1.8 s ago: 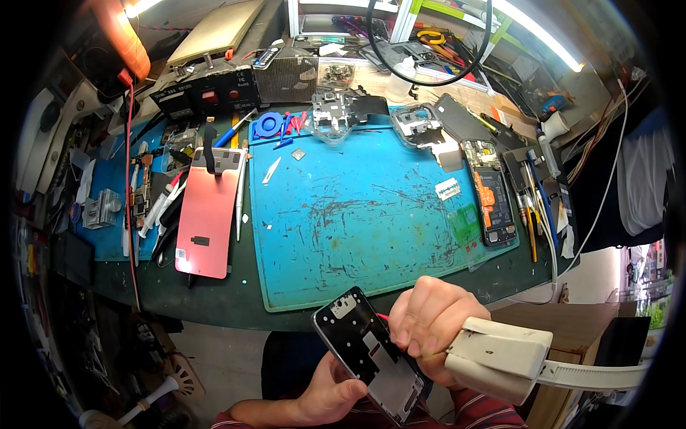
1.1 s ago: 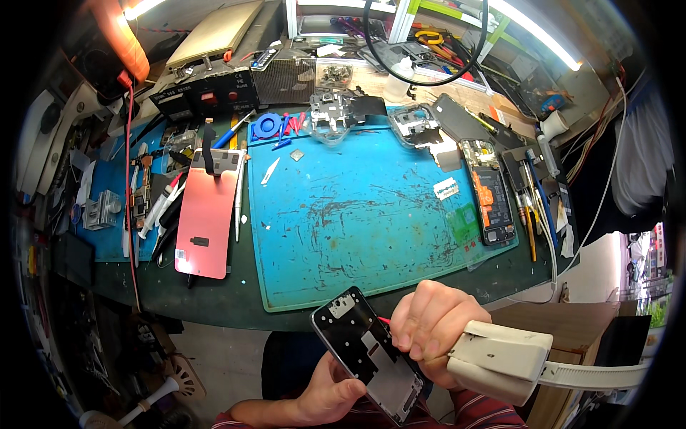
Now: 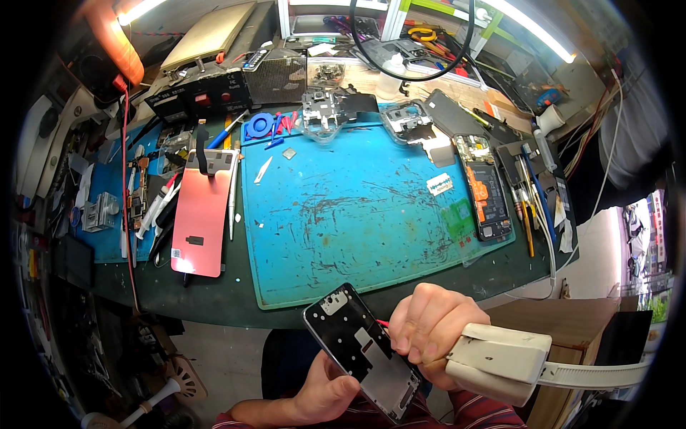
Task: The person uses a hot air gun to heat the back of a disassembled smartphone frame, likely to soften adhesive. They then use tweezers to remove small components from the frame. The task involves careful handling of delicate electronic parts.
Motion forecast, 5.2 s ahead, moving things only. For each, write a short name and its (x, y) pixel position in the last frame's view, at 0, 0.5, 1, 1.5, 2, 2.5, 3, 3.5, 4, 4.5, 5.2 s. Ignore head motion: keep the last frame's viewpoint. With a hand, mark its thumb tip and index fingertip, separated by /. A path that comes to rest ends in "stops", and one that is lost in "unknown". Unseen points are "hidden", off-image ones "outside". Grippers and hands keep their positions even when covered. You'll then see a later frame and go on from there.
black and silver smartphone frame: (361, 352) (361, 352) (360, 352) (359, 352) (361, 352) (360, 352) (362, 351) (362, 352) (313, 321) (312, 281) (316, 285)
white glue dispenser gun with black cartridge and pink tip: (499, 363) (502, 365) (504, 366) (506, 370) (507, 374) (508, 378) (512, 382) (524, 374) (581, 336) (573, 319) (540, 338)
left hand: (353, 381)/(373, 330) (353, 381)/(374, 330) (349, 383)/(373, 331) (349, 383)/(374, 330) (349, 383)/(377, 331) (349, 381)/(374, 328) (354, 380)/(375, 327) (356, 382)/(376, 326) (278, 356)/(326, 265) (285, 318)/(328, 234) (294, 323)/(336, 240)
right hand: (413, 359)/(432, 357) (413, 363)/(435, 360) (422, 363)/(437, 361) (418, 365)/(438, 364) (424, 373)/(440, 368) (425, 379)/(443, 373) (431, 387)/(446, 377) (453, 387)/(462, 370) (531, 348)/(572, 282) (481, 335)/(512, 300) (466, 349)/(461, 317)

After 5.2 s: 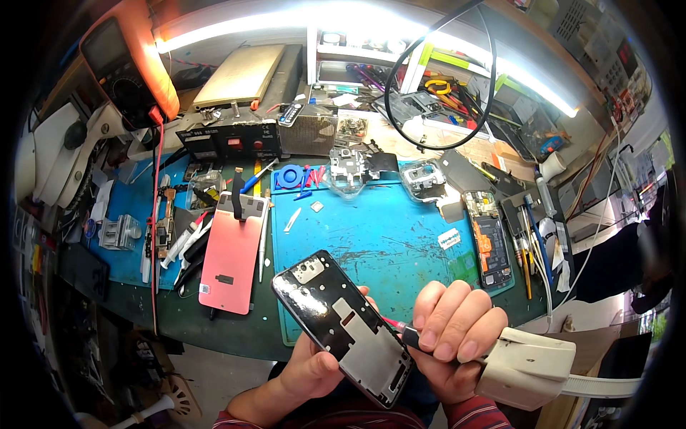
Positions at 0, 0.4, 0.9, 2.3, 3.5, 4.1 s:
right hand: (469, 378)/(465, 355) (461, 374)/(462, 354) (458, 380)/(460, 358) (468, 398)/(463, 365) (480, 388)/(470, 363) (470, 376)/(467, 359)

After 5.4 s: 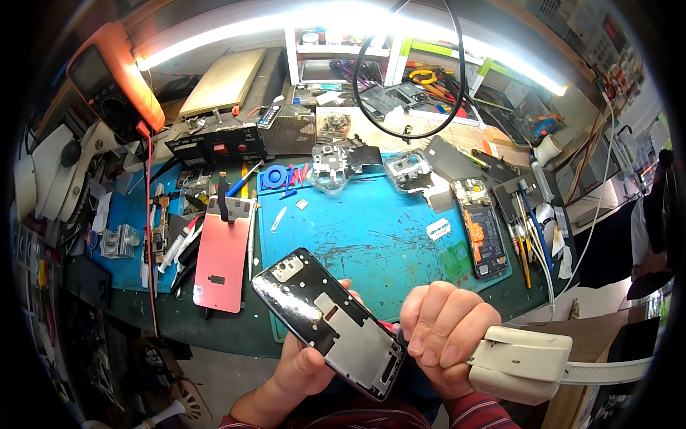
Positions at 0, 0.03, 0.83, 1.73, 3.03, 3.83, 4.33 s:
black and silver smartphone frame: (328, 323) (328, 323) (328, 322) (324, 322) (313, 322) stops
white glue dispenser gun with black cartridge and pink tip: (520, 365) (520, 365) (522, 367) (528, 373) (545, 344) (533, 347) (531, 350)
left hand: (311, 356)/(342, 283) (311, 356)/(343, 283) (308, 355)/(339, 283) (291, 347)/(335, 280) (307, 366)/(312, 274) (302, 359)/(318, 273) (303, 358)/(320, 274)
right hand: (446, 376)/(449, 358) (446, 376)/(449, 358) (449, 379)/(451, 361) (464, 386)/(460, 367) (493, 366)/(500, 328) (477, 362)/(468, 343) (471, 366)/(466, 347)

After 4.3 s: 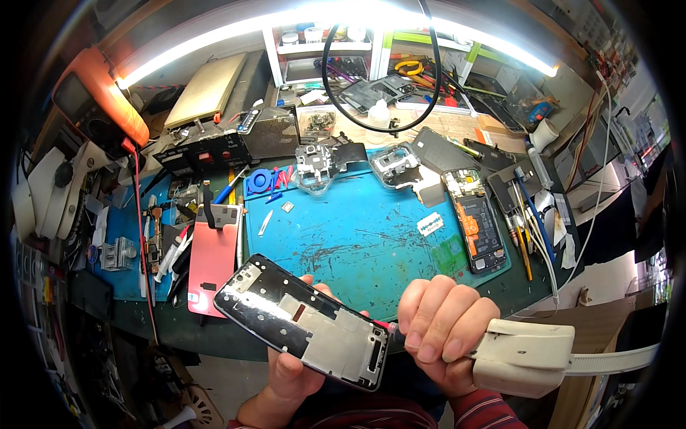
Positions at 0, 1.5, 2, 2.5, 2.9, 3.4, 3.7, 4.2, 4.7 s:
black and silver smartphone frame: (302, 323) (302, 323) (301, 323) (299, 325) (299, 339) (305, 385) (304, 382) stops
white glue dispenser gun with black cartridge and pink tip: (523, 357) (523, 355) (523, 352) (521, 349) (523, 350) (489, 357) (469, 365) (463, 363) (461, 360)
left hand: (287, 362)/(307, 276) (282, 358)/(304, 275) (280, 359)/(300, 276) (286, 368)/(296, 278) (320, 393)/(282, 288) (350, 416)/(282, 341) (333, 416)/(281, 340) (342, 413)/(283, 339) (349, 415)/(301, 342)
right hand: (456, 373)/(451, 353) (451, 370)/(449, 357) (451, 370)/(450, 354) (442, 364)/(450, 347) (451, 365)/(453, 342) (417, 370)/(424, 341) (396, 374)/(402, 349) (393, 372)/(401, 347) (389, 372)/(394, 344)

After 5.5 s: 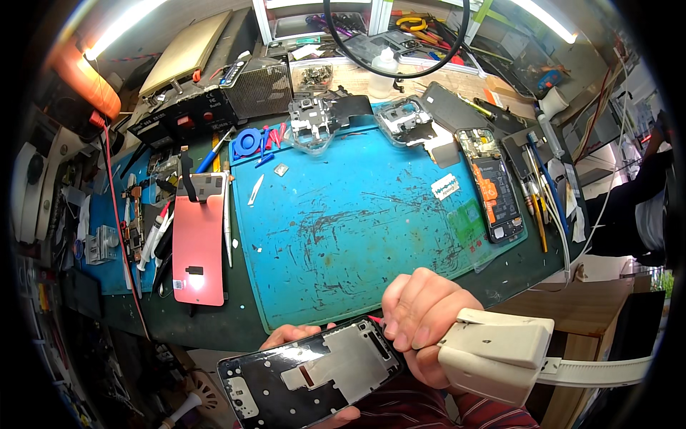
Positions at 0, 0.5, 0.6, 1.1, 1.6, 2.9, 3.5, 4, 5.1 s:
black and silver smartphone frame: (312, 374) (315, 379) (315, 380) (322, 385) stops
white glue dispenser gun with black cartridge and pink tip: (496, 355) (500, 361) (498, 363) (501, 368) (503, 369) (507, 373) (507, 374) (509, 379) (515, 385)
left hand: (351, 416)/(293, 333) (349, 417)/(302, 330) (362, 417)/(309, 333) (344, 426)/(317, 348) (383, 424)/(348, 354) (381, 426)/(333, 353) (367, 427)/(342, 345) (367, 421)/(336, 343) (380, 410)/(314, 335)
right hand: (406, 364)/(418, 340) (411, 364)/(429, 348) (405, 362)/(426, 349) (408, 368)/(427, 354) (417, 379)/(425, 354) (429, 388)/(437, 361) (430, 385)/(438, 364) (430, 392)/(438, 370) (442, 397)/(443, 375)

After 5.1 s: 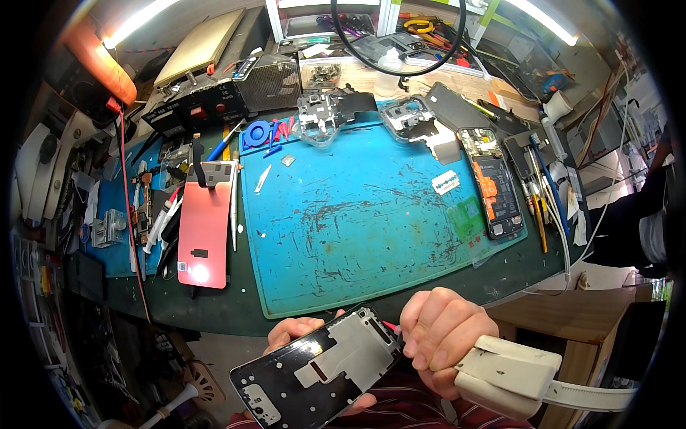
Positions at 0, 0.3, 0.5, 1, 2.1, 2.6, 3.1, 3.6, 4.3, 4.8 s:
black and silver smartphone frame: (318, 370) (317, 371) (317, 368) (317, 369) (316, 372) (318, 371) (325, 374) (316, 371) (366, 372) (358, 376)
white glue dispenser gun with black cartridge and pink tip: (508, 376) (512, 380) (511, 381) (517, 385) (524, 394) (522, 395) (518, 381) (509, 336) (459, 326) (442, 329)
left hand: (374, 401)/(312, 321) (362, 406)/(316, 321) (362, 404)/(315, 320) (369, 403)/(311, 316) (372, 401)/(310, 318) (375, 400)/(319, 323) (381, 411)/(334, 320) (377, 383)/(299, 352) (316, 366)/(377, 344) (313, 380)/(387, 355)
right hand: (434, 384)/(436, 364) (437, 387)/(441, 367) (436, 386)/(440, 367) (440, 392)/(447, 375) (445, 403)/(455, 386) (443, 401)/(456, 386) (428, 375)/(449, 374) (461, 397)/(418, 346) (437, 385)/(397, 351) (430, 383)/(386, 357)

